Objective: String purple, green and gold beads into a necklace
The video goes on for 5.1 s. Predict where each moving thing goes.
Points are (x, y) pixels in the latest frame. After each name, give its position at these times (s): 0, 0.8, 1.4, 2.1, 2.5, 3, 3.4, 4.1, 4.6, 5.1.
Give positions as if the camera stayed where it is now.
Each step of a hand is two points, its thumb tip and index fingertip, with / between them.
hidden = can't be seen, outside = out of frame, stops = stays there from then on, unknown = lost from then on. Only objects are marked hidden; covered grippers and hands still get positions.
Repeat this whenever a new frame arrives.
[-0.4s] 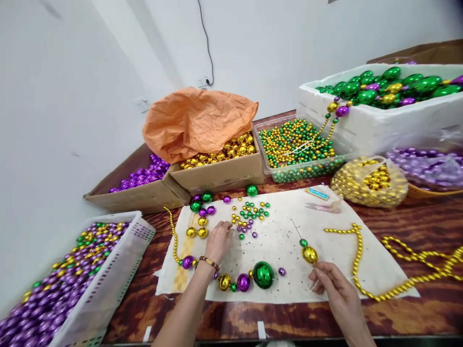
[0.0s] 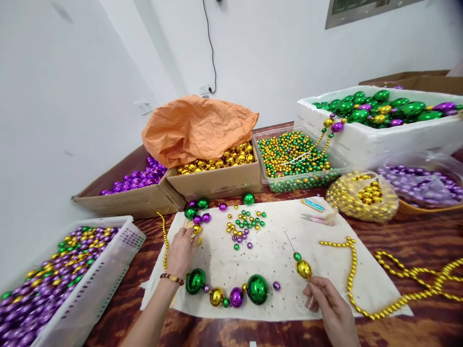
large gold bead: (304, 269) (305, 268) (308, 269) (307, 269) (306, 267) (304, 267) (303, 265) (313, 264) (320, 265) (319, 268)
small green bead: (297, 256) (298, 255) (301, 257) (301, 257) (300, 254) (297, 254) (296, 254) (307, 252) (313, 250) (313, 254)
large purple bead: (206, 218) (211, 214) (244, 249) (272, 264) (253, 256) (255, 255) (253, 265) (314, 273) (336, 317) outside
long beading needle: (292, 247) (294, 248) (297, 247) (296, 248) (296, 247) (293, 246) (291, 245) (302, 242) (309, 241) (309, 244)
left hand: (197, 236)/(196, 231) (213, 216)/(210, 211) (245, 247)/(246, 235) (272, 264)/(273, 252) (248, 254)/(252, 243) (251, 254)/(254, 243) (255, 264)/(252, 253) (317, 266)/(310, 255) (340, 314)/(335, 298) outside/(371, 335)
right hand: (313, 288)/(310, 286) (317, 282)/(312, 285) (319, 287)/(316, 287) (315, 289)/(314, 286) (316, 284)/(314, 284) (315, 284)/(312, 287) (315, 281)/(311, 287) (325, 280)/(318, 285) (333, 283)/(326, 286) (331, 291)/(325, 288)

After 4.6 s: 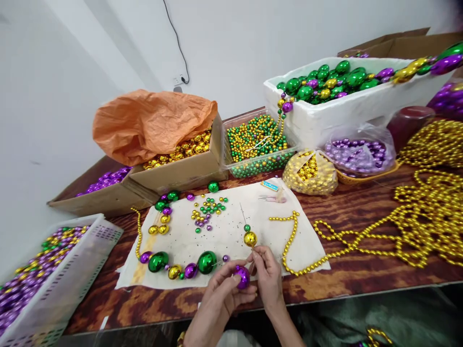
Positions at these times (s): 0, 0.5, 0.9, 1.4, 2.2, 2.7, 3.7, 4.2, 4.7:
large gold bead: (250, 239) (248, 242) (247, 243) (241, 245) (226, 262) (225, 262) (221, 261) (214, 259) (211, 260)
small green bead: (247, 227) (246, 230) (245, 231) (238, 234) (223, 250) (222, 250) (218, 250) (212, 248) (211, 250)
large purple bead: (241, 278) (254, 304) (252, 292) (201, 238) (190, 230) (189, 227) (192, 220) (187, 225) (184, 228)
long beading needle: (245, 220) (244, 222) (244, 223) (236, 226) (221, 242) (220, 243) (215, 241) (211, 241) (210, 244)
left hand: (240, 275)/(246, 263) (256, 304)/(260, 287) (254, 290)/(259, 280) (195, 237)/(201, 230) (184, 227)/(189, 225) (184, 225)/(192, 216) (189, 217)/(195, 212) (189, 226)/(192, 215) (191, 231)/(188, 220)
right hand: (256, 252)/(253, 255) (253, 259)/(251, 257) (251, 258)/(251, 258) (246, 259)/(246, 259) (228, 277)/(230, 279) (228, 275)/(230, 278) (225, 274)/(226, 280) (216, 267)/(217, 275) (212, 269)/(212, 278)

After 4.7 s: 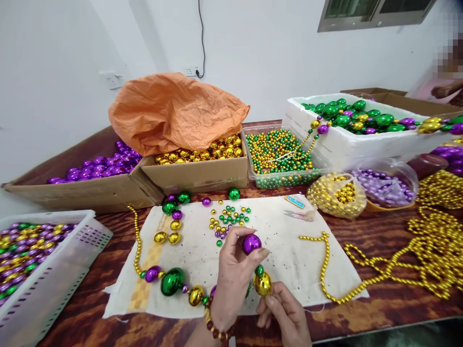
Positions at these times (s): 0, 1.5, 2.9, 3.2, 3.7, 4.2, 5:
large gold bead: (263, 283) (263, 284) (283, 267) (280, 265) (280, 264) stops
small green bead: (259, 270) (260, 270) (279, 257) (276, 256) (274, 253) stops
large purple bead: (252, 245) (252, 241) (274, 244) (269, 244) (266, 241) stops
long beading needle: (257, 263) (257, 262) (277, 251) (272, 250) (270, 248) stops
left hand: (264, 249)/(254, 234) (256, 242)/(254, 228) (231, 221)/(235, 220) (236, 221)/(238, 220) (238, 215)/(238, 214) (239, 225)/(242, 220) (243, 225)/(246, 226)
right hand: (270, 296)/(266, 306) (270, 294)/(265, 301) (288, 274)/(285, 280) stops

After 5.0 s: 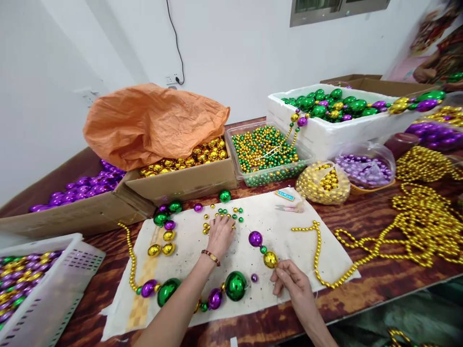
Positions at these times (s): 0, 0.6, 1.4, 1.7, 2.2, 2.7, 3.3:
small green bead: (263, 250) (258, 252) (260, 250) (254, 251) (265, 242) (268, 243) (285, 251)
large purple bead: (255, 238) (247, 241) (251, 239) (247, 239) (262, 229) (267, 230) (294, 244)
small gold bead: hidden (234, 219) (242, 223) (241, 230) (260, 218) (268, 218) hidden
long beading needle: (260, 245) (254, 248) (256, 246) (251, 247) (263, 237) (268, 238) (311, 230)
left hand: (235, 227)/(238, 227) (231, 220)/(234, 215) (240, 223)/(239, 218) (241, 223)/(238, 214) (252, 221)/(255, 217) (268, 218)/(271, 217) (307, 235)/(309, 240)
right hand: (281, 268)/(279, 277) (278, 271)/(276, 282) (280, 272)/(278, 283) (273, 273)/(271, 281) (273, 266)/(272, 274) (275, 265)/(278, 273) (321, 218)/(320, 224)

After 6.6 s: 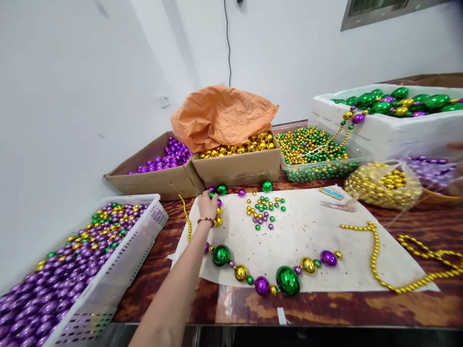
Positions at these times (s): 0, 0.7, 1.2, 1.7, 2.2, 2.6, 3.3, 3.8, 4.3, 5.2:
large green bead: (212, 196) (235, 192) (329, 210) (319, 203) (323, 205) (331, 207) (356, 226) (362, 227) (361, 242) (386, 215)
long beading needle: hidden (374, 211) (352, 232) (341, 252) (339, 250) (342, 254) (346, 256) (357, 252) (344, 219) (370, 198)
left hand: (219, 195)/(216, 193) (234, 189)/(237, 186) (331, 218)/(320, 196) (306, 192)/(315, 194) (309, 193)/(317, 194) (319, 196)/(323, 195) (348, 223)/(347, 210) (356, 220)/(357, 214) (275, 206)/(278, 208) (293, 218)/(293, 218)

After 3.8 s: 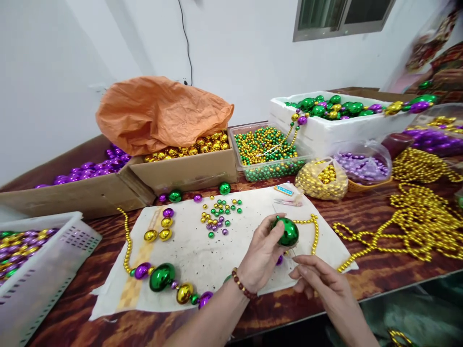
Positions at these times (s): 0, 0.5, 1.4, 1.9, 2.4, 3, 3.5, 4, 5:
large green bead: (287, 232) (296, 243) (313, 214) (267, 163) (248, 234) (237, 254) (235, 238) (251, 218) (262, 225)
small purple bead: hidden hidden hidden hidden (217, 225) (209, 219) (225, 221) (249, 205) hidden
long beading needle: (292, 254) (285, 220) (304, 198) (255, 125) (240, 220) (224, 235) (242, 249) (254, 229) (299, 180)
left hand: (283, 225)/(288, 217) (225, 214)/(228, 215) (239, 226)/(241, 225) (242, 230)/(243, 226) (214, 225)/(219, 221) (206, 218)/(211, 215) (223, 217)/(227, 217) (251, 196)/(252, 199) (279, 212)/(279, 214)
right hand: (302, 266)/(295, 263) (304, 262)/(301, 264) (321, 231)/(319, 233) (275, 181)/(275, 182) (257, 247)/(257, 255) (249, 265)/(248, 276) (244, 250)/(244, 257) (257, 227)/(263, 228) (301, 176)/(300, 181)

